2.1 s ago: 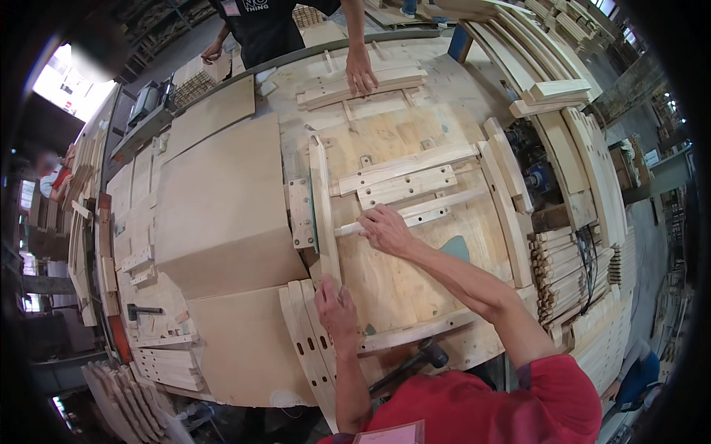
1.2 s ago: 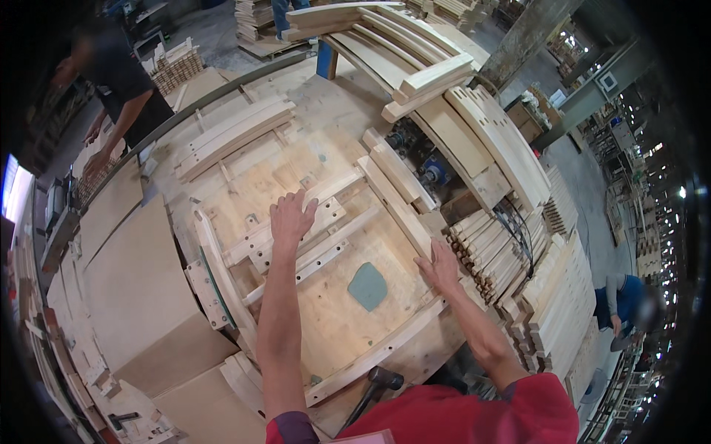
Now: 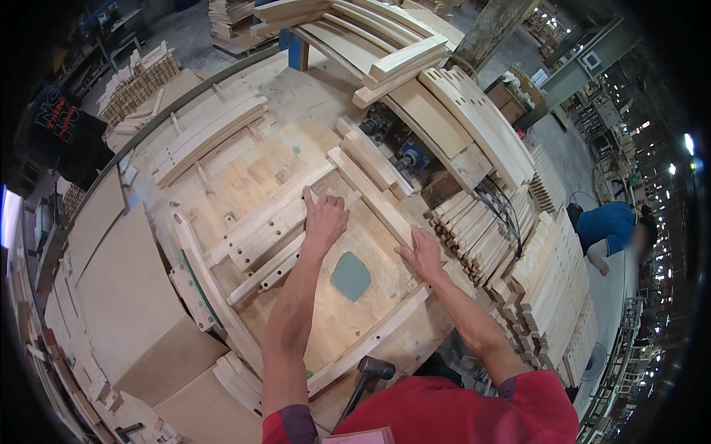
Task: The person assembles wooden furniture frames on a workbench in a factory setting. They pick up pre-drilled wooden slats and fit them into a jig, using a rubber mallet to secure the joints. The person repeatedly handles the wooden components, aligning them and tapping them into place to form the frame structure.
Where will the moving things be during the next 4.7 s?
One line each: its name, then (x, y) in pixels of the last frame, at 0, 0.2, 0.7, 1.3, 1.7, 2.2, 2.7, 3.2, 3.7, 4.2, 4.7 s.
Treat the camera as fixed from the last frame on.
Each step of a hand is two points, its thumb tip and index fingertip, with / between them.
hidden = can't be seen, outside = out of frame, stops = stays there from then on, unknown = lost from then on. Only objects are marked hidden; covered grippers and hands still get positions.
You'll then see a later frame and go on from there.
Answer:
green sandpaper piece: (351, 276) (351, 276) (351, 276) (351, 276) (351, 276) (351, 276) (351, 276) (351, 276) (371, 297) (178, 252) (180, 252)
left hand: (347, 211)/(339, 204) (347, 212)/(340, 204) (311, 188)/(294, 177) (263, 204)/(254, 211) (265, 200)/(257, 207) (261, 207)/(253, 213) (245, 216)/(240, 222) (342, 263)/(327, 249) (371, 295)/(363, 291) (179, 249)/(170, 254) (183, 250)/(177, 256)
right hand: (397, 250)/(410, 228) (397, 251)/(411, 228) (389, 255)/(402, 231) (388, 260)/(400, 240) (390, 254)/(399, 234) (389, 255)/(399, 236) (388, 254)/(397, 236) (389, 252)/(402, 242) (268, 206)/(271, 186) (240, 216)/(257, 211) (236, 229)/(254, 217)

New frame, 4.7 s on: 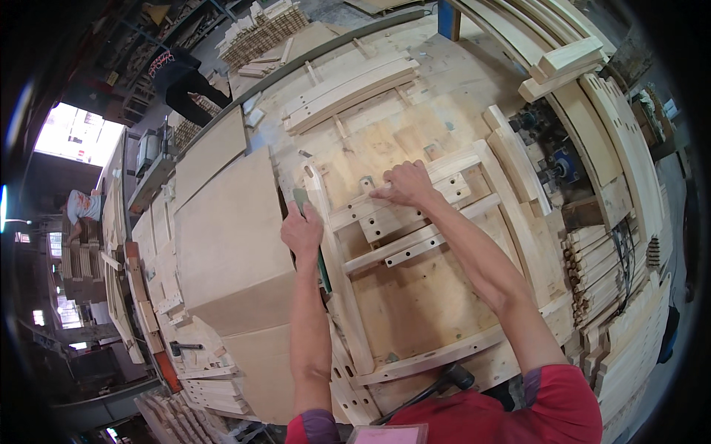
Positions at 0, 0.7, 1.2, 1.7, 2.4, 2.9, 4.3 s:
curved wooden side post: (334, 263) (334, 263) (334, 263) (334, 263) (332, 268) (262, 327) outside
curved wooden side post: (512, 213) (512, 213) (512, 213) (512, 213) (510, 204) (591, 249) (601, 59)
wide wooden cross rail: (404, 186) (405, 189) (406, 188) (403, 187) (401, 181) (445, 256) hidden
thin wooden slat: (422, 233) (422, 233) (422, 233) (422, 233) (417, 222) (443, 282) outside
green sandpaper piece: (301, 202) (302, 204) (303, 200) (300, 202) (462, 306) stops
left hand: (306, 202)/(298, 207) (307, 205)/(307, 213) (310, 202)/(308, 207) (306, 202)/(304, 211) (358, 295)/(327, 288) (333, 319)/(317, 316) (420, 255)/(398, 225)
right hand: (371, 194)/(392, 186) (372, 195)/(393, 187) (374, 195)/(395, 185) (369, 194)/(388, 183) (514, 241)/(526, 224) (542, 268)/(558, 239) (595, 36)/(582, 42)

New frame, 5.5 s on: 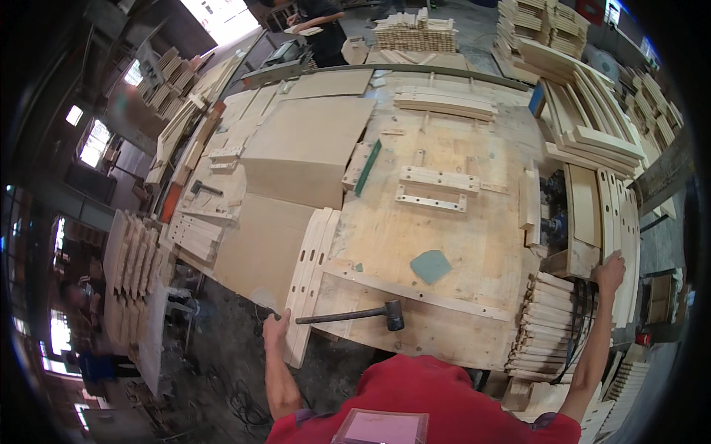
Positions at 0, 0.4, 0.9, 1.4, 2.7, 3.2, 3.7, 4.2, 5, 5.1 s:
curved slotted wooden side post: (300, 277) (285, 273) (368, 181) (371, 192) (370, 186) (371, 185) (372, 175) (361, 189) stops
curved slotted wooden side post: (610, 222) (560, 219) (507, 214) (513, 214) (511, 219) (511, 219) (511, 219) (517, 226) (514, 240) (514, 240)
wide wooden cross rail: (446, 104) (446, 104) (446, 104) (446, 104) (455, 153) (441, 170) (449, 175) (451, 175) (446, 171) (446, 171)
left hand: (290, 309)/(280, 313) (277, 319)/(274, 318) (368, 213)/(354, 201) (361, 229)/(347, 212) (357, 234)/(342, 215) (357, 235)/(343, 215) (381, 211)/(370, 189) (457, 174)/(452, 165) (527, 270)/(524, 267) (534, 281)/(532, 274)
right hand: (606, 265)/(618, 251) (560, 294)/(566, 270) (497, 240)/(517, 235) (506, 255)/(530, 246) (476, 162)/(471, 143) (456, 182)/(451, 161) (461, 174)/(461, 158) (504, 265)/(524, 253) (467, 300)/(477, 293) (475, 313)/(481, 307)

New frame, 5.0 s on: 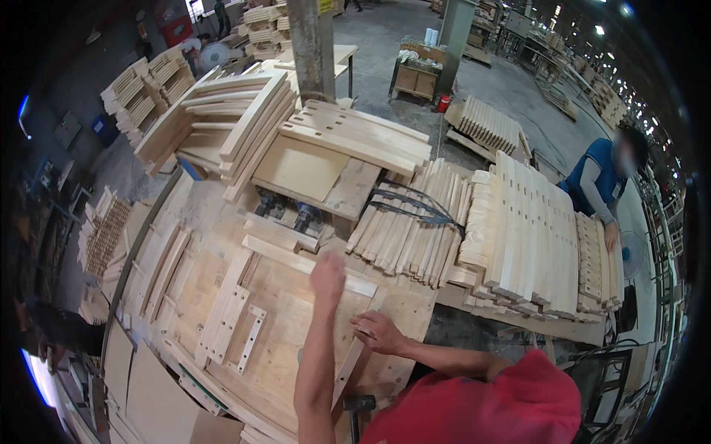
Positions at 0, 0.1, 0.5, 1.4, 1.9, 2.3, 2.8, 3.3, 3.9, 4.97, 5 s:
curved slotted wooden side post: (228, 397) (228, 397) (228, 397) (216, 385) (218, 382) (216, 382) (217, 382) (217, 385) (216, 384) (211, 390) (211, 390)
curved slotted wooden side post: (306, 264) (306, 264) (312, 268) (286, 278) stops
thin wooden slat: hidden (371, 219) (356, 251) (210, 362) (201, 380) (197, 389) (196, 384) (196, 396) (191, 392) (186, 359) (186, 359)
left hand: (340, 256)/(336, 257) (354, 247)/(346, 246) (309, 310)/(303, 305) (259, 406)/(239, 409) (261, 405)/(243, 405) (260, 403)/(240, 404) (260, 403)/(243, 404) (260, 403)/(242, 404) (263, 405)/(243, 406) (218, 324)/(209, 320) (218, 323)/(210, 319)
right hand: (355, 333)/(350, 320) (370, 327)/(365, 319) (380, 302)/(374, 289) (249, 353)/(241, 351) (243, 374)/(235, 369) (243, 371)/(237, 365) (242, 373)/(240, 366) (242, 371)/(242, 366) (243, 378)/(233, 373) (273, 332)/(264, 318) (282, 315)/(276, 296)

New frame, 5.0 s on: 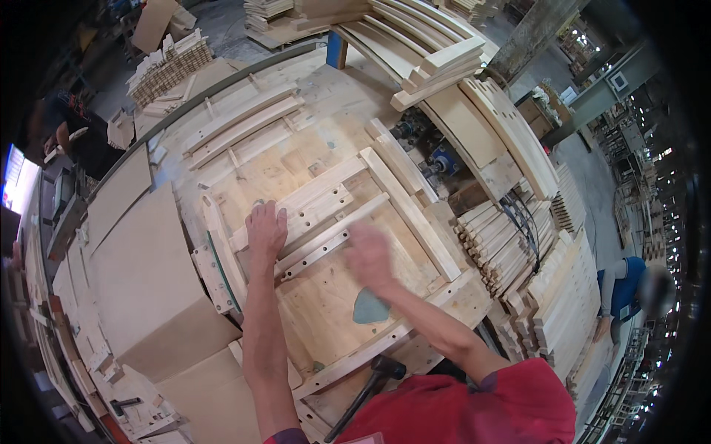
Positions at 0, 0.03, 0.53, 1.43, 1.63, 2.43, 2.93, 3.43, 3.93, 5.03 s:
curved slotted wooden side post: (411, 213) (411, 213) (403, 208) (411, 211) (411, 211) (403, 216) (399, 215) (403, 209) (401, 208) (397, 207)
thin wooden slat: (331, 232) (331, 232) (331, 232) (326, 237) (326, 237) (318, 245) stops
left hand: (285, 210)/(276, 201) (286, 209)/(277, 200) (281, 210)/(274, 207) (375, 213)/(368, 205) (375, 213)/(368, 204) (305, 186)/(295, 191) (300, 191)/(292, 200) (306, 188)/(299, 193) (304, 191)/(297, 195) (363, 309)/(354, 302)
right hand: (348, 253)/(352, 235) (370, 242)/(380, 221) (410, 239)/(420, 226) (411, 240)/(427, 228) (411, 241)/(427, 228) (403, 245)/(422, 228) (404, 248)/(423, 231) (406, 242)/(426, 225) (407, 248)/(427, 228) (279, 195)/(292, 196)

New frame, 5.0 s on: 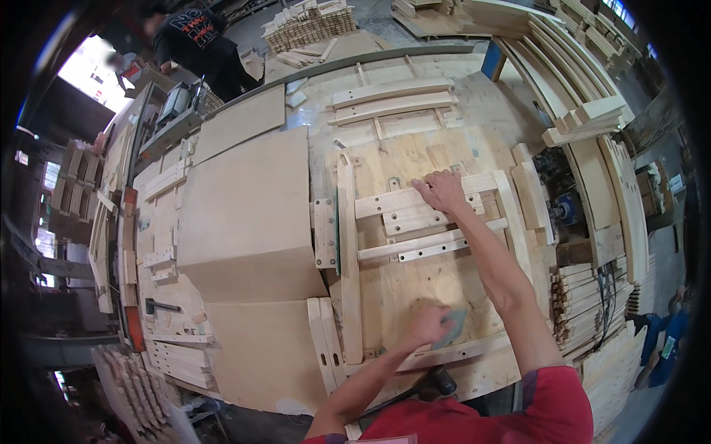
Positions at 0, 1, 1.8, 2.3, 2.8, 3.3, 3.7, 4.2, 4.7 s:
green sandpaper piece: (451, 327) (322, 207) (328, 188) (334, 193) (333, 195) (336, 243) (335, 255) (336, 256) (327, 183)
left hand: (448, 317)/(443, 307) (339, 199)/(335, 206) (340, 202)/(337, 212) (339, 204)/(336, 214) (340, 204)/(337, 213) (341, 260)/(333, 269) (340, 270)/(331, 281) (339, 271)/(334, 281) (332, 189)/(325, 195)

